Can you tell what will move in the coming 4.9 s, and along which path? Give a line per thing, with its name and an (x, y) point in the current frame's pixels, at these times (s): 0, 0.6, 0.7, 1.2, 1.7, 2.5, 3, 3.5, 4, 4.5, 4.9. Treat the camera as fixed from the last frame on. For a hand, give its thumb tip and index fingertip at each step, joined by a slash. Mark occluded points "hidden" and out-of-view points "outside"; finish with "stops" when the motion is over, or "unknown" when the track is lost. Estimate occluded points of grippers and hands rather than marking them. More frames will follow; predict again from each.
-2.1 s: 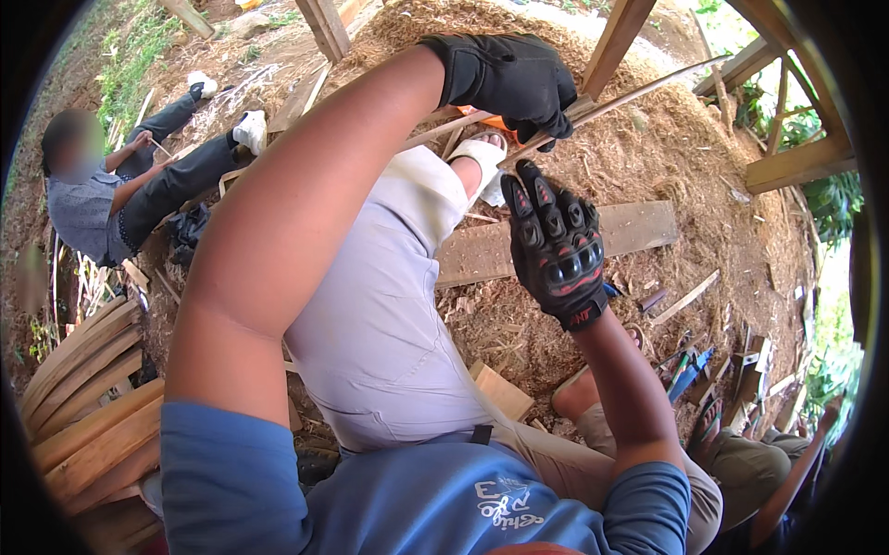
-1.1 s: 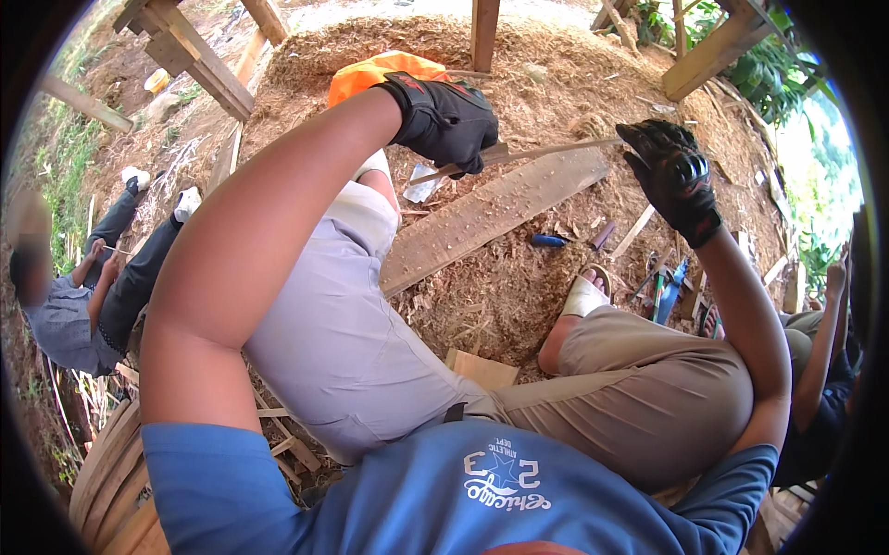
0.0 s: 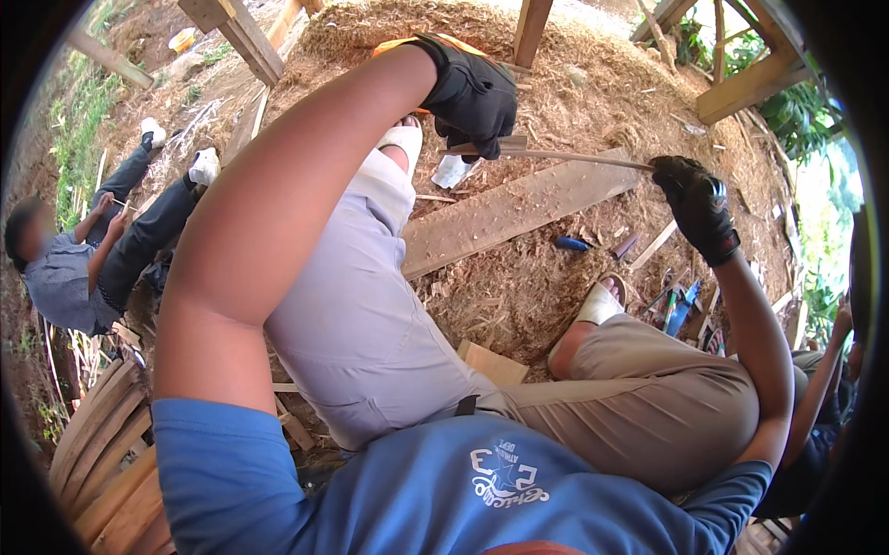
left hand: (492, 152)/(471, 140) (490, 144)/(469, 132) (489, 145)/(470, 134) (481, 142)/(464, 135) (493, 144)/(477, 138) (543, 153)/(517, 142) (537, 156)/(516, 151) (541, 156)/(516, 150) (537, 155)/(512, 150) (528, 153)/(507, 145) (530, 150)/(506, 142)

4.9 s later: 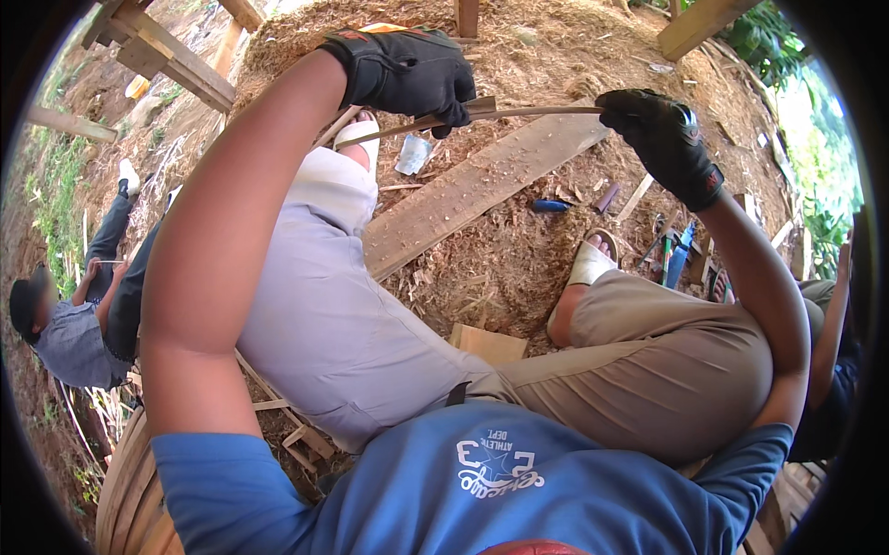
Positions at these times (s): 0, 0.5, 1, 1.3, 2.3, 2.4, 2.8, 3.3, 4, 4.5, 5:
thin wooden strip: (483, 115) (509, 57) (549, 40) (554, 40) (556, 36) (554, 37) (553, 38) (552, 39) (552, 49) (514, 71) (485, 55)
left hand: (464, 119)/(439, 116) (488, 70)/(472, 72) (530, 59)/(529, 55) (531, 61)/(536, 54) (528, 66)/(532, 68) (528, 65)/(533, 64) (525, 68)/(533, 63) (513, 68)/(526, 61) (518, 69)/(532, 60) (493, 87)/(484, 82) (449, 91)/(454, 90)
right hand: (610, 120)/(605, 102) (594, 103)/(597, 28) (589, 112)/(574, 40) (593, 108)/(575, 35) (593, 103)/(569, 41) (594, 104)/(569, 42) (586, 108)/(566, 39) (588, 110)/(564, 41) (628, 114)/(627, 61) (643, 306)/(656, 290) (586, 380)/(605, 371)

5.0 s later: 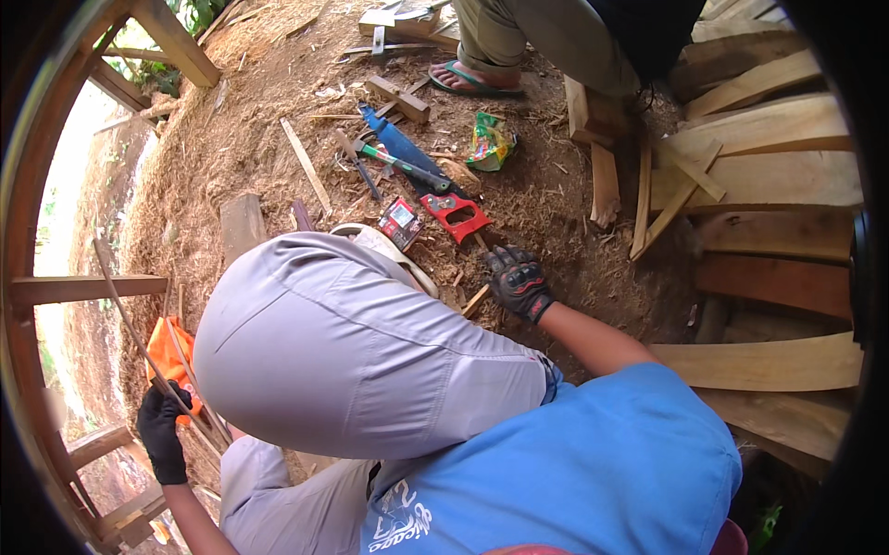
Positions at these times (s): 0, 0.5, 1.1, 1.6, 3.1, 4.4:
thin wooden strip: (147, 358) (177, 334) (228, 351) (216, 333) (171, 340) (265, 328)
hand saw with red handle: (417, 164) (417, 164) (392, 105) (348, 6) (201, 358) (269, 267)
left hand: (169, 394)/(171, 384) (188, 373)/(192, 367) (235, 358)/(238, 365) (216, 355)/(222, 348) (180, 372)/(190, 353) (269, 332)/(262, 331)
right hand: (492, 278)/(490, 252) (457, 215)/(446, 196) (552, 75)/(541, 52) outside (210, 336)/(175, 333) (289, 215)/(261, 210)

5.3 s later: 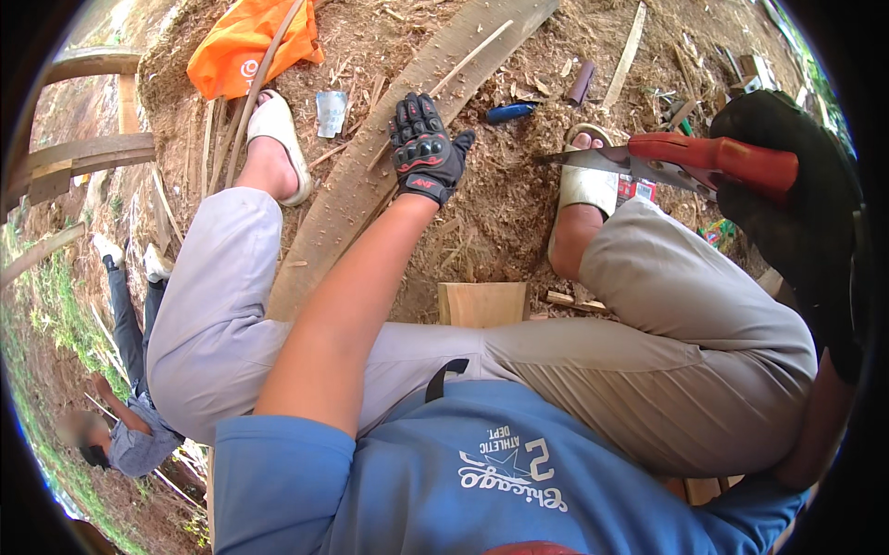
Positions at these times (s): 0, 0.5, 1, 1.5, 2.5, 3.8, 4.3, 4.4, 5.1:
hand saw with red handle: (642, 158) (649, 172) (492, 19) (453, 45) (428, 62) (430, 53) (423, 63) stops
left hand: (469, 131)/(421, 94) (462, 128)/(414, 93) (447, 126)/(411, 91) (458, 127)/(424, 90) (460, 127)/(427, 89) (459, 124)/(429, 87) (452, 116)/(431, 87) stops
right hand: (744, 202)/(737, 150) (743, 207)/(725, 135) outside (495, 69)/(494, 44) (458, 94)/(464, 71) (456, 91)/(458, 76) stops

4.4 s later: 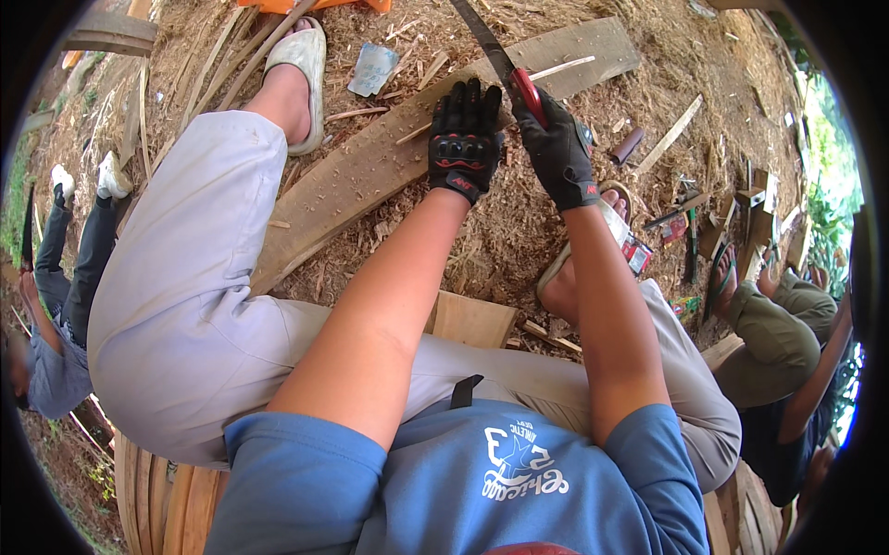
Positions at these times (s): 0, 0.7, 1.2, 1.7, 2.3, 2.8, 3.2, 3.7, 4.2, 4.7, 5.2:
hand saw with red handle: (501, 62) (504, 63) (504, 64) (507, 71) (511, 79) (516, 89) (512, 83) (511, 85) (512, 78) (505, 66) (517, 85)
left hand: (501, 124)/(496, 88) (494, 124)/(493, 83) (494, 130)/(493, 84) (499, 127)/(495, 84) (505, 127)/(492, 81) (507, 133)/(493, 83) (500, 128)/(493, 79) (499, 128)/(497, 84) (505, 127)/(496, 77) (513, 126)/(488, 64) (519, 141)/(497, 81)
right hand: (520, 110)/(523, 93) (521, 110)/(526, 95) (518, 112)/(526, 103) (524, 121)/(528, 111) (523, 130)/(531, 119) (527, 144)/(539, 137) (529, 144)/(536, 136) (530, 141)/(536, 136) (529, 127)/(538, 127) (522, 111)/(530, 117) (533, 138)/(539, 134)

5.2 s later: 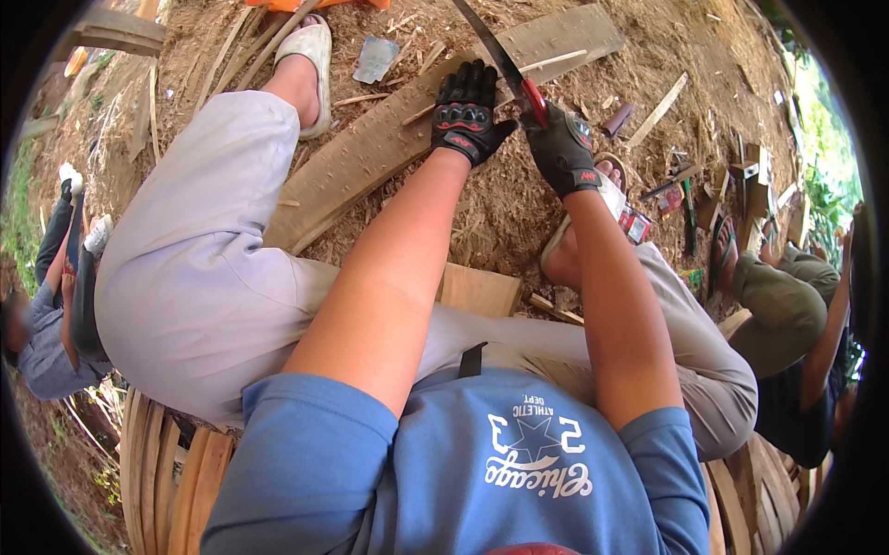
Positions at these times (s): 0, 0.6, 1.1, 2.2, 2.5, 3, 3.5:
thin wooden strip: (496, 79) (500, 90) (501, 88) (494, 75) (495, 76) (501, 85) outside
hand saw with red handle: (508, 68) (515, 81) (514, 79) (499, 61) (499, 57) (595, 44) (528, 56)
left hand: (514, 120)/(490, 66) (516, 137)/(500, 82) (517, 134)/(500, 80) (475, 72)/(465, 59) (475, 72)/(470, 59) (490, 92)/(485, 71) outside
right hand: (526, 114)/(532, 112) (533, 135)/(540, 130) (531, 131)/(539, 129) (516, 109)/(526, 114) (517, 110)/(525, 112) (593, 77)/(588, 80) (537, 91)/(537, 105)

